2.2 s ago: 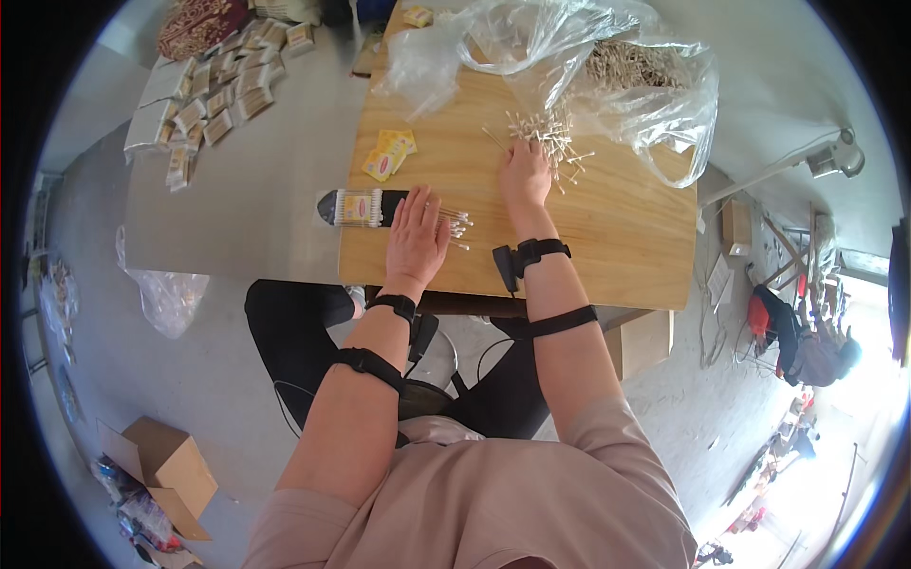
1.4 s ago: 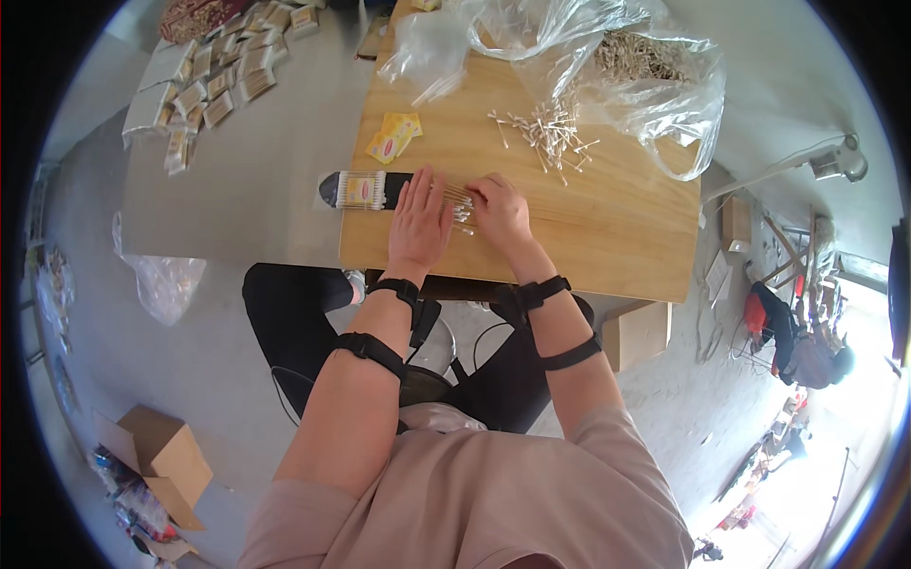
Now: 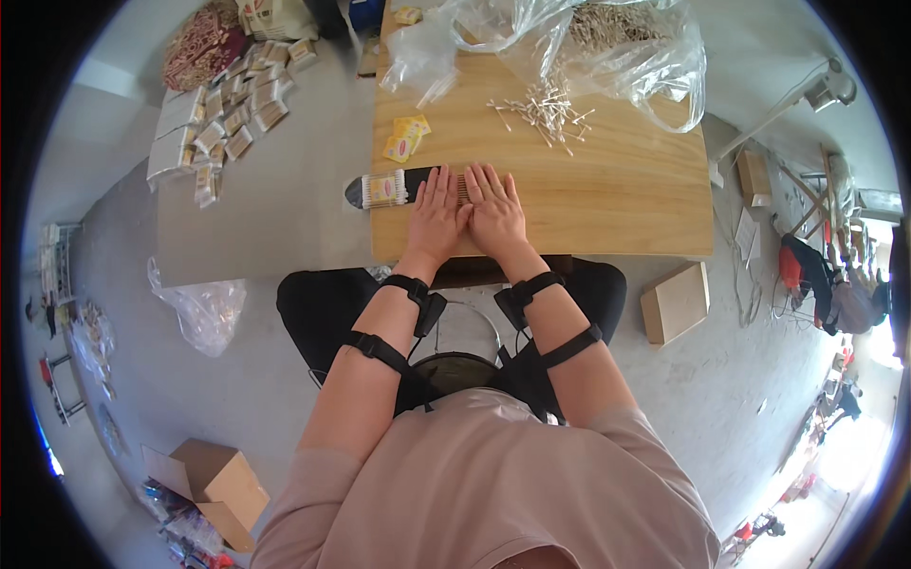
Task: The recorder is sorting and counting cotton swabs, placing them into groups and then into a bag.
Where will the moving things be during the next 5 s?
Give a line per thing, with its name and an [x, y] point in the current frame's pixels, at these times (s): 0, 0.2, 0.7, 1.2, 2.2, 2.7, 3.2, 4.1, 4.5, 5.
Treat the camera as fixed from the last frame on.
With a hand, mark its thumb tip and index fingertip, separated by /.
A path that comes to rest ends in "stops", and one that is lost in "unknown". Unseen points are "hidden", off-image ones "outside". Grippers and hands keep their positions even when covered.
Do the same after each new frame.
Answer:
right hand: [469, 205]/[472, 170] [482, 207]/[492, 173] [472, 207]/[485, 167] [496, 207]/[486, 202] [494, 205]/[483, 193] [493, 204]/[482, 189] [490, 201]/[482, 185] [484, 209]/[487, 205] [476, 205]/[476, 175] [469, 203]/[471, 172]

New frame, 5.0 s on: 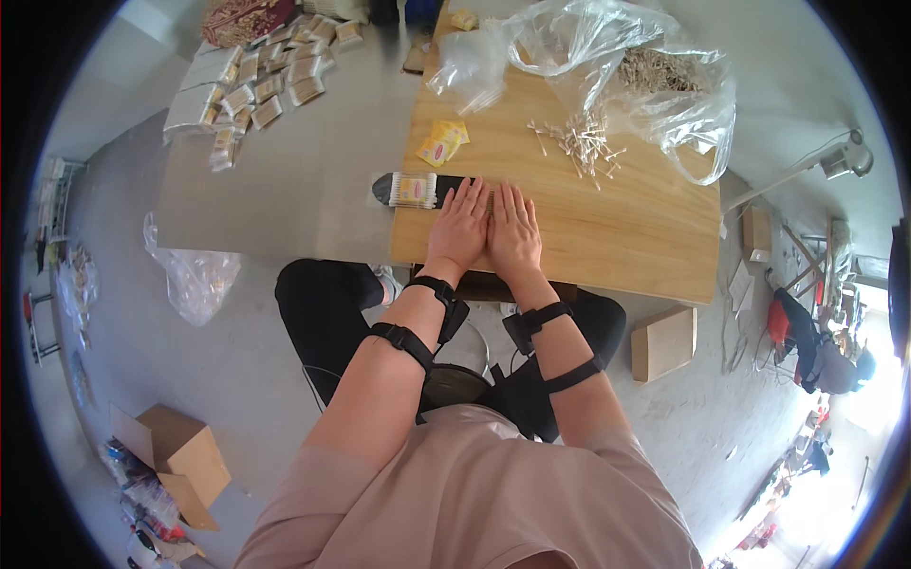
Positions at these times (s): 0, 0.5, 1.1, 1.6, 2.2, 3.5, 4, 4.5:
left hand: [487, 217]/[487, 188] [484, 213]/[484, 184] [415, 184]/[414, 162] [418, 187]/[414, 163] [366, 163]/[386, 149] [397, 196]/[407, 165] [409, 190]/[412, 166] [399, 187]/[402, 167]

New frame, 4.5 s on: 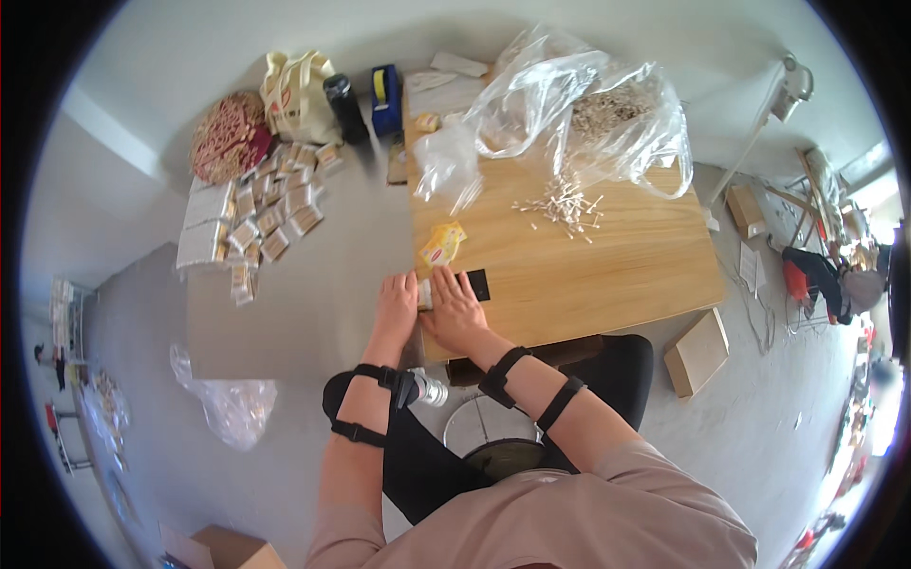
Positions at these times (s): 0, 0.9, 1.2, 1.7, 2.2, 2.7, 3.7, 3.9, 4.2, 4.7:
small clear swab packet with yellow label: [424, 293] [459, 389] [496, 423] [510, 443] [522, 446] [516, 443] [520, 442] [523, 443] [527, 451] [523, 442]
left hand: [415, 291]/[413, 272] [465, 387]/[472, 365] [510, 424]/[518, 404] [520, 444]/[530, 424] [542, 448]/[548, 433] [536, 441]/[544, 423] [534, 446]/[545, 427] [541, 446]/[549, 426] [548, 464]/[555, 440] [543, 459]/[549, 438]
right hand: [425, 315]/[434, 276] [473, 400]/[470, 392] [510, 438]/[512, 434] [524, 451]/[524, 453] [538, 448]/[543, 448] [530, 450]/[529, 448] [529, 452]/[531, 455] [536, 444]/[544, 443] [556, 436]/[557, 433] [536, 439]/[538, 435]

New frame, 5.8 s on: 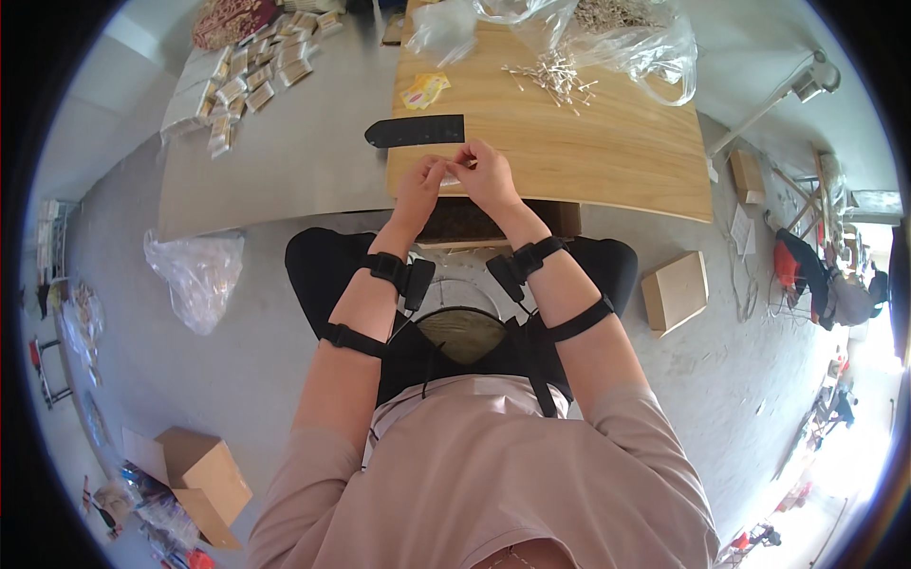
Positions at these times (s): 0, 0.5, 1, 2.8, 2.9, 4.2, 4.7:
small clear swab packet with yellow label: [448, 178] [448, 175] [447, 174] [468, 236] [469, 236] [483, 256] [482, 258]
left hand: [441, 163]/[447, 165] [439, 160]/[447, 161] [439, 160]/[440, 158] [453, 210]/[455, 212] [456, 211]/[457, 213] [477, 267]/[473, 263] [472, 267]/[461, 258]
right hand: [448, 165]/[458, 159] [448, 161]/[454, 158] [448, 155]/[455, 156] [491, 220]/[498, 215] [492, 218]/[500, 213] [498, 267]/[501, 260] [503, 271]/[510, 260]

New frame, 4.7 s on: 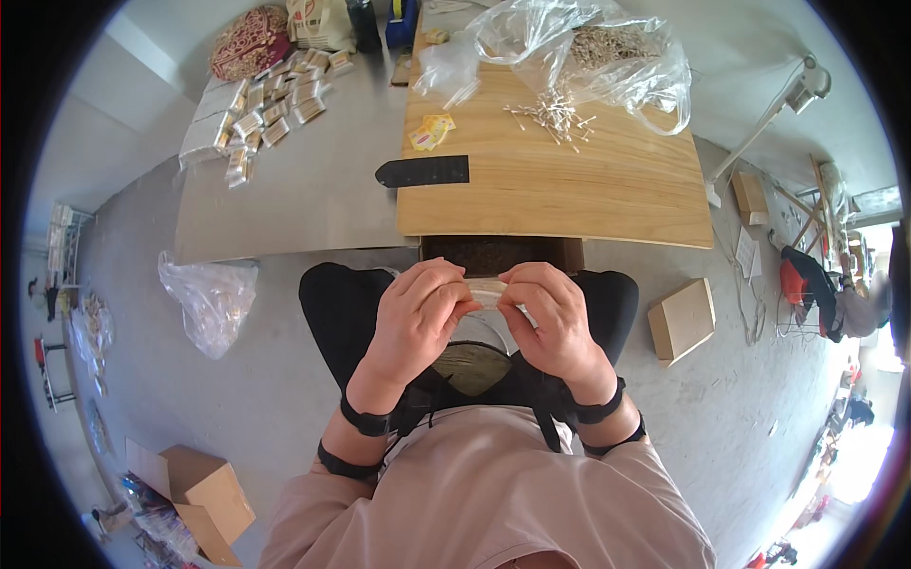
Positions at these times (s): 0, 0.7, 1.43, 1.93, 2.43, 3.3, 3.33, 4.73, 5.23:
small clear swab packet with yellow label: [484, 293] [490, 304] [500, 312] [509, 199] [522, 202] [477, 273] [477, 273] hidden hidden
left hand: [475, 302]/[464, 293] [476, 312]/[454, 300] [496, 318]/[489, 290] [424, 262]/[435, 263] [423, 256]/[440, 261] [470, 265]/[484, 233] [465, 264]/[479, 232] [483, 344]/[473, 342] [486, 390]/[477, 386]
right hand: [504, 305]/[509, 294] [513, 313]/[525, 303] [503, 280]/[511, 278] [507, 175]/[517, 176] [517, 168]/[528, 170] [532, 243]/[524, 253] [530, 243]/[522, 252] [587, 267]/[594, 256] [608, 289]/[608, 285]

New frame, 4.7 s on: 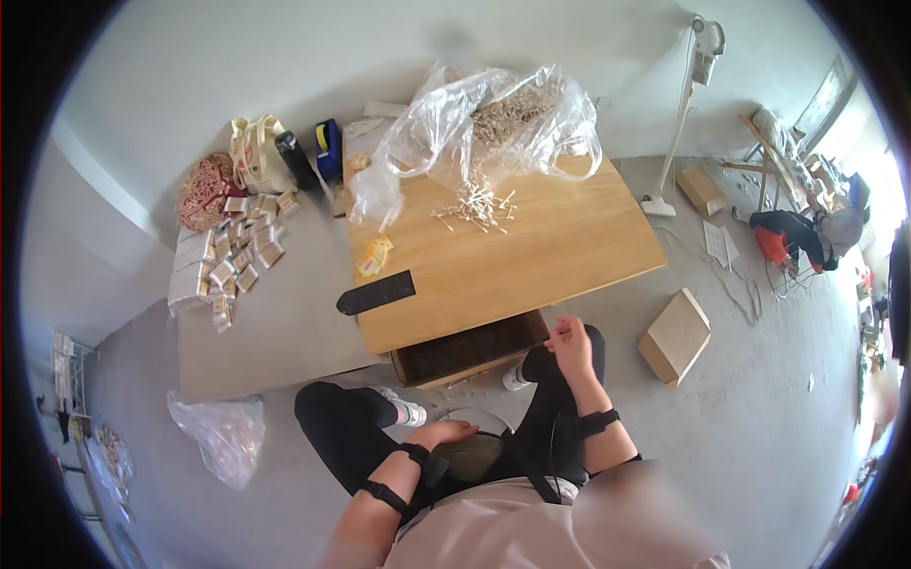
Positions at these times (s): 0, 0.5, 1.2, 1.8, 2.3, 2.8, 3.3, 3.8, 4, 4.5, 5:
large clear plastic bag of cotton swabs: [505, 125] [505, 125] [505, 125] [505, 125] [505, 125] [503, 131] [501, 102] [500, 110] [500, 124] [496, 130] [502, 123]
left hand: [480, 430]/[472, 430] [493, 470]/[486, 469] [550, 467]/[541, 470] [502, 366]/[495, 367] [453, 176]/[452, 147] [446, 99]/[451, 78] [444, 44]/[433, 45] [435, 41]/[425, 40] [440, 80]/[432, 69] [433, 72]/[426, 64] [418, 46]/[413, 42]
right hand: [551, 333]/[555, 320] [578, 346]/[577, 341] [604, 326]/[601, 324] [590, 289]/[590, 285] [611, 169]/[624, 155] [566, 119]/[582, 96] [579, 54]/[582, 58] [579, 68]/[591, 64] [568, 98]/[588, 79] [555, 90]/[572, 83] [573, 65]/[574, 63]

